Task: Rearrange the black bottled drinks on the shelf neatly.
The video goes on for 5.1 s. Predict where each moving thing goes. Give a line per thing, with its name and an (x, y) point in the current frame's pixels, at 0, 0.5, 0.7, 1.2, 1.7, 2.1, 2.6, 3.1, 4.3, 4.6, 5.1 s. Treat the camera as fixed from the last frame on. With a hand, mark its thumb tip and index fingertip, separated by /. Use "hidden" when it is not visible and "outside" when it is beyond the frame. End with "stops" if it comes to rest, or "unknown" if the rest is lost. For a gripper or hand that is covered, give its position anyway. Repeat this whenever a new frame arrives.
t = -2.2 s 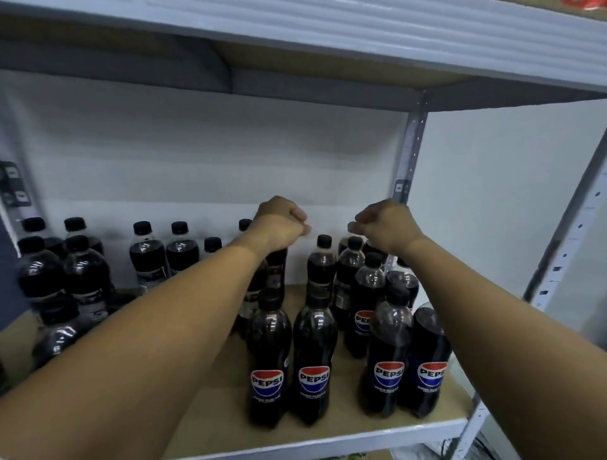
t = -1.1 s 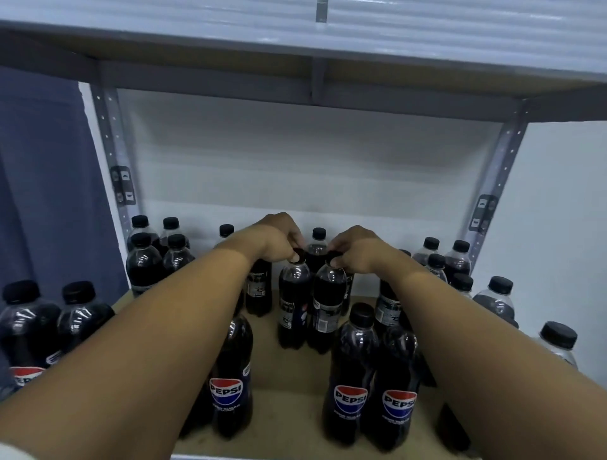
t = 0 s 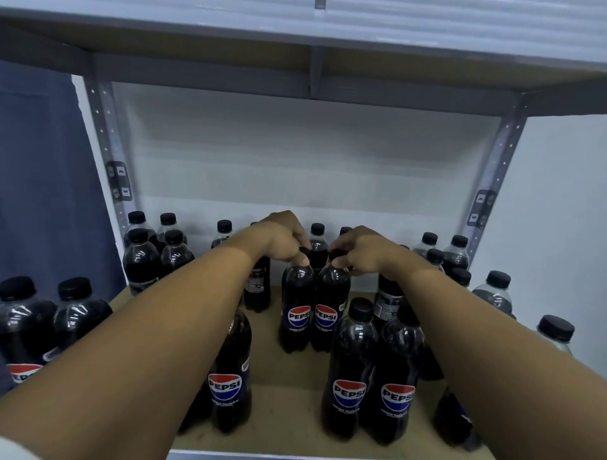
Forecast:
black Pepsi bottle: (297, 304) (294, 304) (293, 305) (252, 302) (211, 288) stops
black Pepsi bottle: (329, 304) (330, 305) (328, 305) (281, 317) (241, 281) (239, 279) (239, 279) (233, 292) stops
black Pepsi bottle: (141, 266) (141, 266) (141, 266) (141, 266) (141, 266) (141, 266) (141, 266) (141, 266) (126, 280) (125, 281) (124, 284)
black Pepsi bottle: (175, 255) (175, 255) (175, 255) (175, 255) (175, 255) (175, 255) (175, 255) (175, 255) (155, 282) (151, 283) (146, 283)
left hand: (308, 263)/(308, 250) (308, 271)/(303, 257) (305, 273)/(299, 260) (251, 282)/(252, 270) (209, 276)/(216, 260) (210, 273)/(216, 256) (210, 270)/(216, 257) (157, 236)/(169, 225) (143, 245)/(134, 234) (143, 247)/(140, 234) (139, 249)/(141, 234)
right hand: (333, 261)/(331, 249) (329, 263)/(331, 251) (325, 268)/(331, 261) (277, 275)/(285, 261) (233, 268)/(241, 257) (233, 269)/(238, 260) (231, 271)/(241, 256) (177, 239)/(193, 226) (158, 245)/(175, 237) (152, 252)/(176, 239) (159, 251)/(172, 240)

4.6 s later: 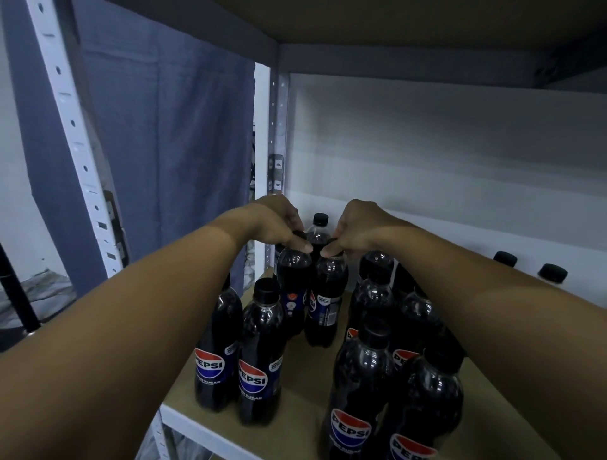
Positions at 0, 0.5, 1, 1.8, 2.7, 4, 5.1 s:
black Pepsi bottle: (293, 285) (293, 288) (291, 290) (251, 277) hidden (262, 266) (262, 266)
black Pepsi bottle: (326, 296) (327, 296) (324, 299) (290, 291) (310, 297) stops
left hand: (308, 249)/(302, 233) (304, 251)/(303, 233) (300, 257)/(299, 243) (258, 258)/(263, 244) (380, 271)/(383, 241) (566, 295)/(560, 263) outside
right hand: (319, 257)/(338, 245) (324, 256)/(333, 245) (324, 262)/(326, 243) (285, 263)/(291, 245) (396, 260)/(406, 247) outside outside

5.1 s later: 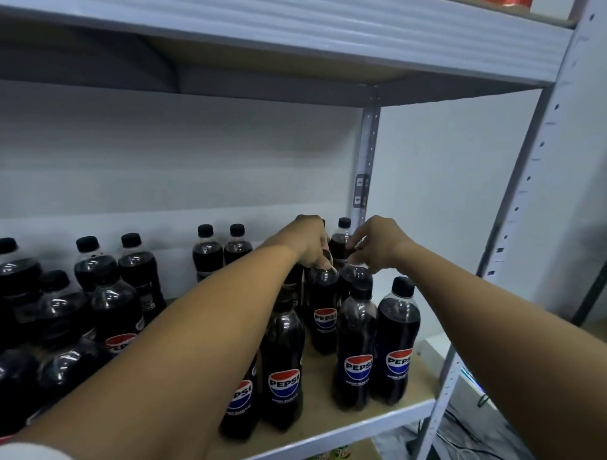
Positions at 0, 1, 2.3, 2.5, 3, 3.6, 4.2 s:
black Pepsi bottle: (323, 305) (233, 296) (236, 291) stops
black Pepsi bottle: (354, 277) (271, 290) stops
black Pepsi bottle: (296, 284) (296, 284) (296, 284) (296, 284) (310, 275) (312, 279) (313, 281)
left hand: (328, 266)/(322, 254) (242, 273)/(239, 258) (261, 243)/(257, 231) (284, 226)/(276, 224) (294, 246)/(288, 241) (298, 245)/(290, 242) (294, 249)/(290, 245)
right hand: (352, 263)/(350, 252) (265, 262)/(267, 253) (274, 241)/(287, 242) (308, 229)/(317, 232) (311, 240)/(322, 244) (310, 245)/(313, 233) (307, 246)/(316, 237)

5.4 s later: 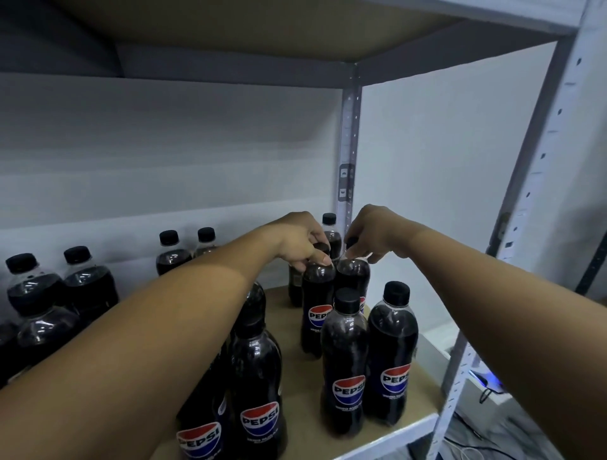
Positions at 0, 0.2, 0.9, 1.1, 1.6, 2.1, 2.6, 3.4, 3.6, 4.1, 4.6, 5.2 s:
black Pepsi bottle: (297, 283) (297, 283) (297, 283) (297, 283) (297, 283) (300, 257) (298, 259) (297, 265) (297, 265) (298, 268) (299, 271) (287, 283)
black Pepsi bottle: (329, 237) (329, 237) (329, 237) (329, 237) (329, 237) (327, 242) (326, 243) (325, 244) (324, 244) (326, 247) (329, 249) (312, 228)
left hand: (329, 263)/(327, 250) (332, 264)/(329, 249) (327, 270)/(327, 261) (326, 271)/(327, 261) (310, 212)/(309, 216) (311, 224)/(291, 221) (309, 225)/(299, 222) (311, 234)/(302, 225) (305, 237)/(303, 228) (309, 241)/(301, 234) (310, 245)/(304, 238) (226, 222)/(223, 205)
right hand: (347, 256)/(349, 250) (350, 258)/(352, 253) (355, 268)/(348, 253) (351, 267)/(348, 254) (333, 218)/(342, 216) (325, 216)/(333, 217) (319, 223)/(327, 218) (316, 229)/(324, 220) (322, 228)/(322, 224) (321, 235)/(323, 232) (323, 237)/(327, 235) (242, 213)/(249, 202)

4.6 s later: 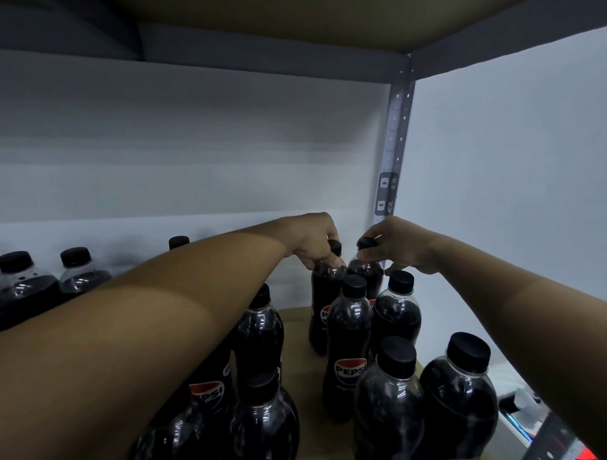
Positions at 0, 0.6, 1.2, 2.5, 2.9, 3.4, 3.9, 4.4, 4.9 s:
black Pepsi bottle: (326, 297) (313, 312) stops
black Pepsi bottle: (366, 273) (348, 247) (348, 247) (348, 247) (348, 247) (348, 247) (348, 247) (348, 247) hidden
black Pepsi bottle: (179, 243) (179, 243) (123, 300) (137, 303) (151, 304) (181, 300) (187, 300) (190, 298) (164, 332)
black Pepsi bottle: (211, 262) (211, 262) (201, 281) (200, 283) (203, 282) (235, 288) (237, 288) (238, 287) (206, 258)
black Pepsi bottle: (8, 278) (8, 278) (8, 278) (8, 278) (8, 278) (8, 278) (8, 278) (8, 278) outside
black Pepsi bottle: (48, 261) (48, 261) (48, 261) (48, 261) (48, 261) (48, 261) (48, 261) (48, 261) (42, 275)
left hand: (341, 266)/(334, 256) (244, 231)/(243, 211) (188, 250)/(173, 243) (186, 262)/(176, 252) (194, 262)/(186, 258) (218, 270)/(209, 265) (215, 282)/(213, 266) (221, 280)/(217, 265) (138, 245)/(137, 227)
right hand: (358, 256)/(362, 254) (263, 222)/(273, 209) (215, 248)/(221, 249) (212, 250)/(215, 244) (216, 262)/(221, 252) (244, 268)/(246, 260) (247, 272)/(248, 260) (244, 270)/(246, 258) (168, 242)/(183, 215)

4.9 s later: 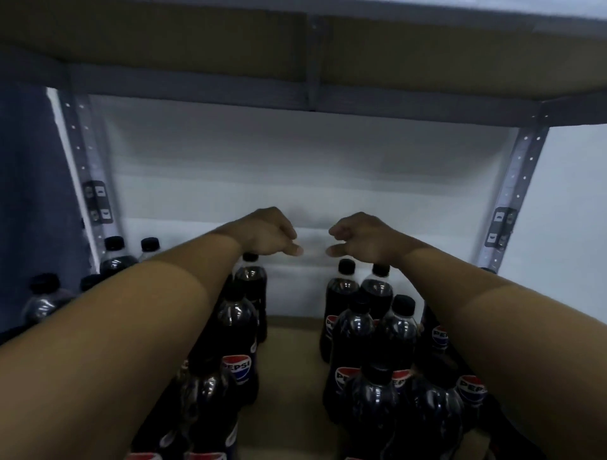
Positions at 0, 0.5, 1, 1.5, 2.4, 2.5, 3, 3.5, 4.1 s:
black Pepsi bottle: (213, 271) (193, 278) (196, 279) (203, 280) (216, 283) (216, 283) (208, 284) stops
black Pepsi bottle: (249, 267) (242, 276) (244, 276) (248, 275) (255, 279) (256, 280) (248, 279) (243, 278) (241, 279)
left hand: (304, 252)/(295, 237) (228, 252)/(209, 253) (228, 259)/(213, 256) (230, 256)/(221, 252) (231, 263)/(232, 256) (232, 262)/(232, 256) (222, 268)/(223, 263) stops
right hand: (326, 252)/(329, 231) (232, 257)/(255, 252) (232, 265)/(254, 253) (240, 262)/(256, 253) (245, 266)/(256, 256) (246, 266)/(256, 257) (242, 267)/(251, 260) (230, 267)/(249, 259) (228, 267)/(242, 261)

